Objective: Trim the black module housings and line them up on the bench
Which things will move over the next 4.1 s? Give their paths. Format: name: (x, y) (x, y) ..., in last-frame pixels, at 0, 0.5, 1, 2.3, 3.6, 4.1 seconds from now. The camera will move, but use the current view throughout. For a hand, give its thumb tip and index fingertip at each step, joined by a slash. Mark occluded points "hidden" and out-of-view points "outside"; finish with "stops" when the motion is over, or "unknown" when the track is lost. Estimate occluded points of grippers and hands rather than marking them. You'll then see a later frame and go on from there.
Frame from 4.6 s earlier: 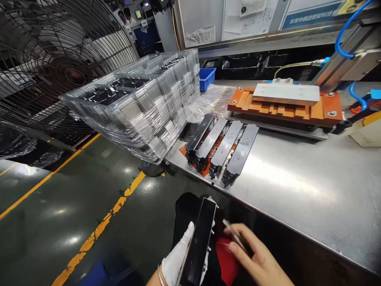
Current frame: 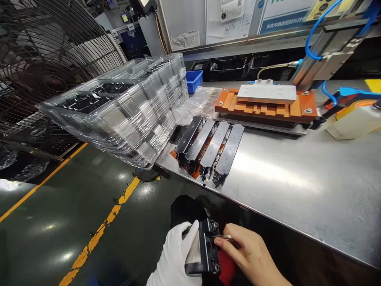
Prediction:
black module housing: (202, 248) (203, 247) (203, 244) (197, 236) (174, 229) (174, 230)
metal trimming knife: (226, 237) (226, 236) (220, 229) (218, 239) (216, 255) (218, 259)
left hand: (190, 259)/(193, 225) (191, 257)/(192, 224) (193, 262)/(191, 220) (191, 247)/(186, 216) (173, 234)/(192, 210) (173, 234)/(193, 212)
right hand: (216, 237)/(232, 249) (216, 235)/(230, 248) (224, 230)/(217, 238) (221, 248)/(218, 257) (209, 240)/(205, 250) (212, 236)/(201, 245)

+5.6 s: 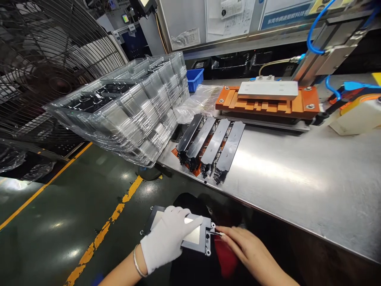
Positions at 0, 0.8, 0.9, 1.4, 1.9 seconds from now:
black module housing: (179, 230) (180, 226) (181, 223) (175, 224) (189, 234)
metal trimming knife: (219, 234) (219, 244) (223, 239) (212, 251) (221, 249)
left hand: (177, 238)/(202, 219) (179, 232)/(198, 210) (182, 232)/(194, 204) (174, 240)/(180, 234) (189, 243)/(201, 251)
right hand: (223, 238)/(215, 230) (216, 238)/(214, 251) (221, 237)/(217, 247) (216, 240)/(209, 247) (207, 274)/(220, 262)

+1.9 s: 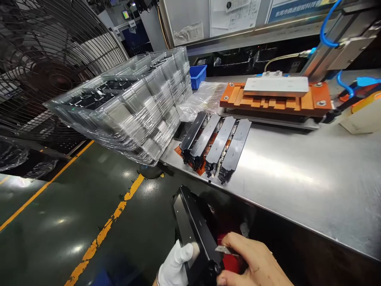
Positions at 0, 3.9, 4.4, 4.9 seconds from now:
black module housing: (194, 235) hidden hidden (168, 224)
metal trimming knife: (227, 250) (216, 232) (216, 250) (219, 226)
right hand: (213, 277)/(227, 264) (220, 237)/(211, 233) (213, 238)/(205, 247) (225, 233)/(215, 227)

